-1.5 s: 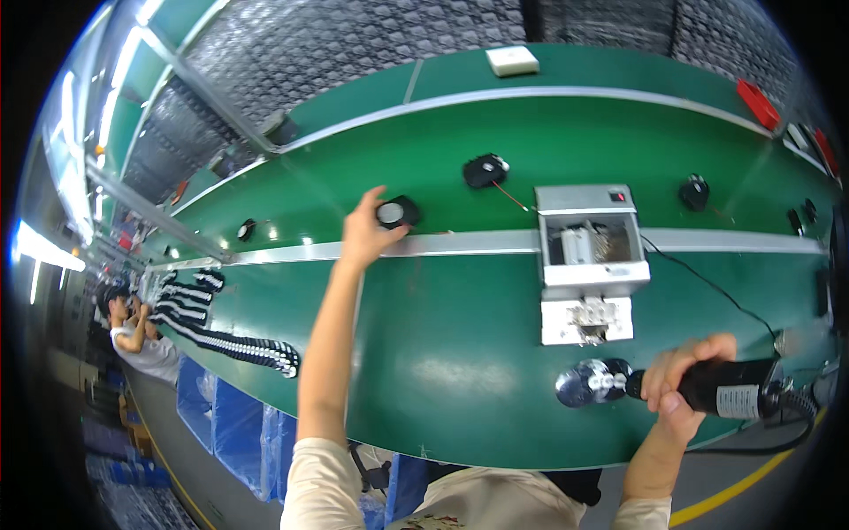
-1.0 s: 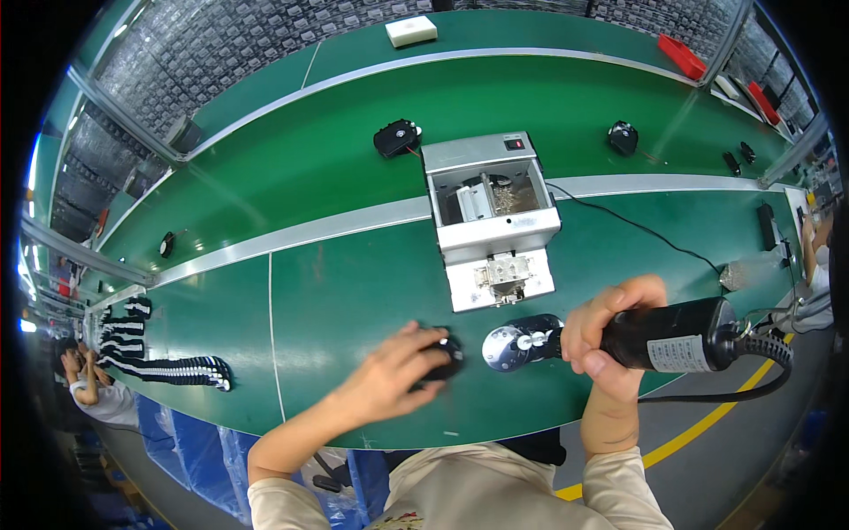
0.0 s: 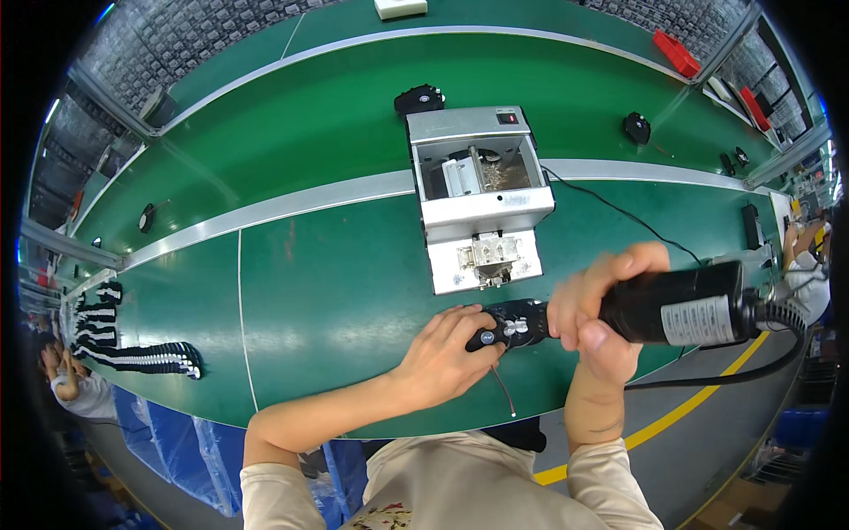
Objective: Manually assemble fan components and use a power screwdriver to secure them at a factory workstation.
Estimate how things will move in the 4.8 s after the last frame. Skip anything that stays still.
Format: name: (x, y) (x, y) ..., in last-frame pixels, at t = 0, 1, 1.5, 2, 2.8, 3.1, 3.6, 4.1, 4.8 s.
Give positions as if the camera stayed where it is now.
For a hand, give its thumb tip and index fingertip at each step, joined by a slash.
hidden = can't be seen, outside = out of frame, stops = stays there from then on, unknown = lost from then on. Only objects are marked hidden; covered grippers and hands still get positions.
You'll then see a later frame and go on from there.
black power screwdriver: (650, 310) (588, 319) (560, 332) (604, 259) (612, 290) (604, 215) (589, 301) (558, 374) (655, 340)
black fan housing with wire: (478, 331) (439, 328) (436, 328) (438, 330) (434, 330) (433, 329) (433, 330) (432, 333) (418, 360)
left hand: (487, 364)/(500, 347) (469, 364)/(484, 352) (467, 364)/(482, 353) (471, 361)/(484, 352) (468, 364)/(479, 350) (465, 362)/(477, 350) (468, 361)/(479, 350) (464, 362)/(478, 350) (435, 383)/(459, 367)
right hand: (580, 329)/(621, 258) (520, 330)/(572, 276) (482, 335)/(513, 294) (566, 263)/(611, 167) (566, 294)/(624, 216) (547, 221)/(576, 141) (541, 303)/(586, 231) (488, 371)/(536, 337) (634, 355)/(699, 276)

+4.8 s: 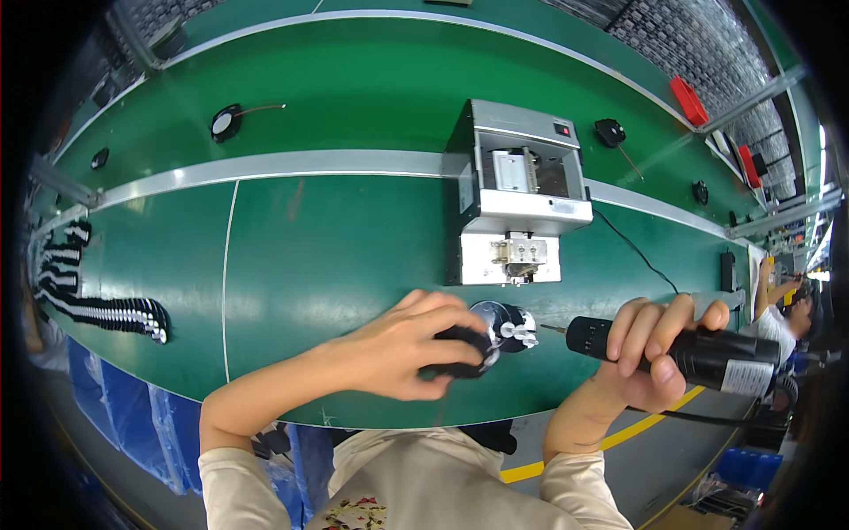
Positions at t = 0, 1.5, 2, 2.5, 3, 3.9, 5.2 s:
black power screwdriver: (677, 352) (666, 345) (590, 336) (606, 330) (698, 182) (717, 333) (646, 305)
black fan housing with wire: (458, 351) (586, 135) stops
black fan housing with wire: (225, 123) (432, 329) (463, 348) (417, 339) (449, 347) (511, 328) (474, 331)
left hand: (438, 376)/(469, 361) (367, 347)/(402, 319) (428, 373)/(451, 362) (419, 363)/(431, 351) (432, 362)/(441, 353) (471, 350)/(491, 344) (480, 367)/(485, 362)
right hand: (658, 363)/(716, 305) (601, 351)/(642, 302) (519, 329)/(559, 288) (547, 329)/(602, 278) (687, 159)/(706, 125) (713, 346)/(766, 272) (600, 300)/(636, 248)

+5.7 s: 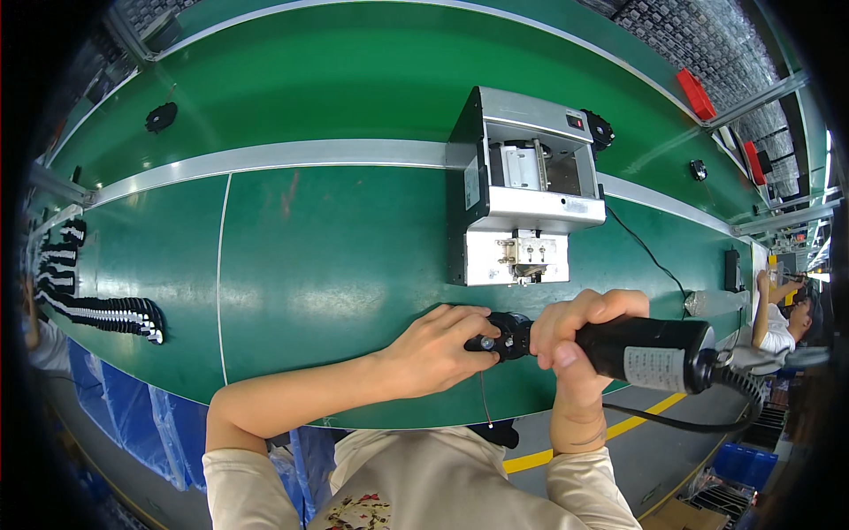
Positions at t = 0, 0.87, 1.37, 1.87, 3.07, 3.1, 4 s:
black power screwdriver: (621, 348) (675, 252) (643, 364) (609, 414) (685, 357) (683, 356) (676, 353)
black fan housing with wire: (474, 334) (477, 332) (479, 334) (478, 333) (365, 91) (358, 76) (522, 79)
black fan housing with wire: (161, 117) (161, 117) (161, 117) (161, 117) (161, 117) (161, 117) (352, 94)
left hand: (479, 368)/(491, 359) (483, 365)/(493, 359) (482, 367)/(494, 360) (486, 367)/(489, 362) (323, 163)/(311, 113) (305, 141)/(290, 93) (282, 120)/(312, 99)
right hand: (549, 346)/(598, 308) (624, 235)/(667, 180) (600, 361)/(652, 309) (539, 401)/(590, 376) (640, 365)/(677, 318) (638, 367)/(675, 322) (621, 361)/(653, 324)

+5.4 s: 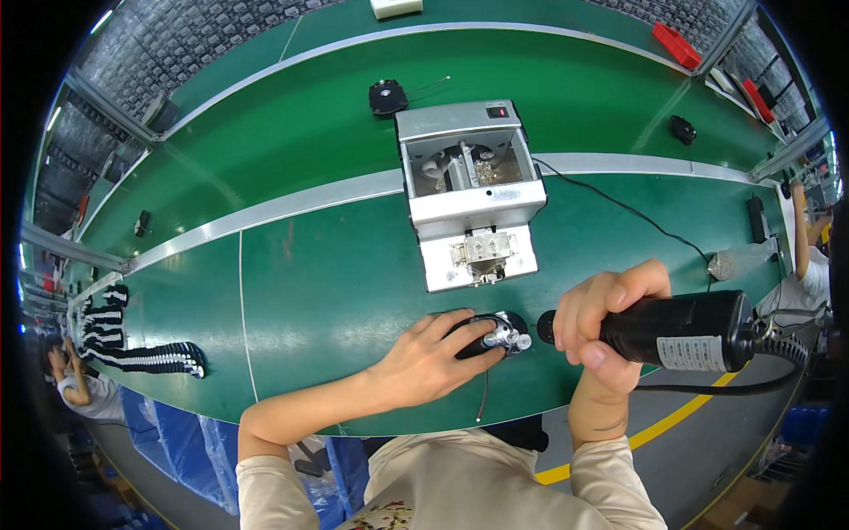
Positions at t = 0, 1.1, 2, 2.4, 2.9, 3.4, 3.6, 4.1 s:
black power screwdriver: (657, 331) (645, 306) (583, 212) (567, 314) (557, 337) (593, 223) (589, 221) (576, 220)
black fan housing with wire: (471, 337) (477, 334) (449, 333) stops
left hand: (474, 365)/(499, 353) (483, 369)/(501, 355) (470, 363)/(481, 353) stops
right hand: (578, 356)/(617, 297) (580, 329)/(618, 263) (510, 225)/(546, 160) (501, 326)/(549, 272) (475, 338)/(514, 301) (545, 228)/(579, 142) (532, 223)/(563, 142) (521, 231)/(552, 149)

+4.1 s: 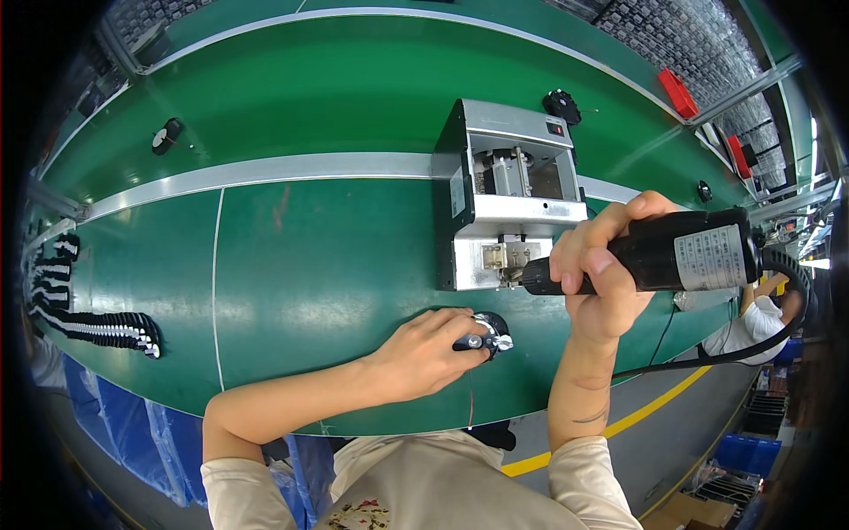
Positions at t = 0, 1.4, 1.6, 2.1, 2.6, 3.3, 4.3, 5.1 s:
black power screwdriver: (647, 256) (650, 278) (650, 311) (709, 187) (676, 257) (593, 363) (639, 415) (716, 312)
black fan housing with wire: (463, 335) (463, 336) (463, 337) (467, 337) (462, 337) (460, 338) (464, 340) (265, 85)
left hand: (474, 364)/(479, 357) (469, 364)/(482, 356) (469, 364)/(483, 355) (464, 364)/(481, 355) (466, 365)/(481, 356) (467, 366)/(481, 357) (459, 372)/(480, 354) (279, 136)/(285, 87)
right hand: (600, 254)/(637, 191) (583, 270)/(627, 210) (604, 298)/(647, 235) (709, 163)/(725, 131) (624, 251)/(662, 186) (560, 363)/(609, 319) (603, 388)/(655, 319) (618, 297)/(659, 254)

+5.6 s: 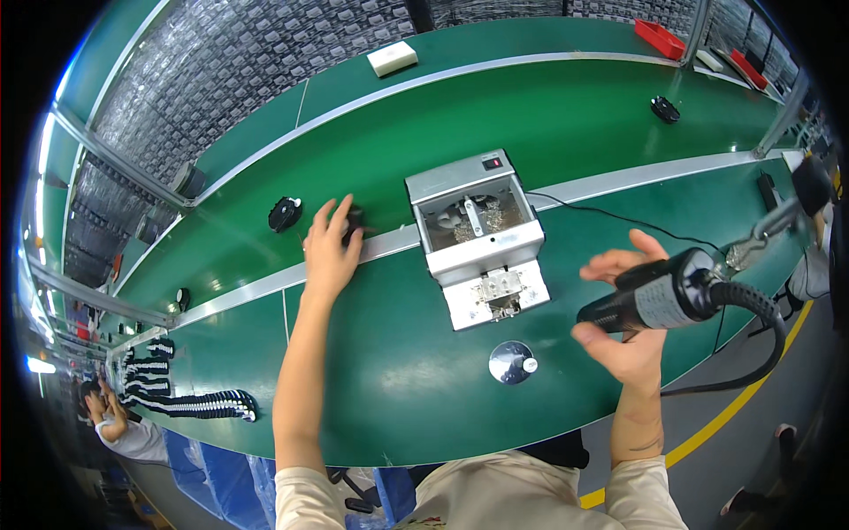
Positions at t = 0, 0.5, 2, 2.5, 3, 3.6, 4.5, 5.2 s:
black power screwdriver: (653, 297) (544, 294) stops
black fan housing with wire: (346, 224) (260, 306) (276, 295) stops
long row of overlapping black and white discs: (210, 405) (210, 405) (230, 409) (226, 412) (270, 409) (293, 409) (346, 409) (354, 412)
glossy black disc with white hub: (512, 363) (512, 363) (512, 363) (512, 363) (512, 363) (512, 363) (512, 363) (497, 372)
left hand: (354, 234)/(347, 201) (281, 307)/(257, 278) (182, 408)/(185, 424) unknown
right hand: (575, 328)/(628, 244) (511, 403)/(520, 338) (269, 419)/(247, 383) (293, 420)/(272, 384) (337, 425)/(316, 387) (375, 427)/(355, 387) (629, 472)/(616, 445) (518, 390)/(505, 331)

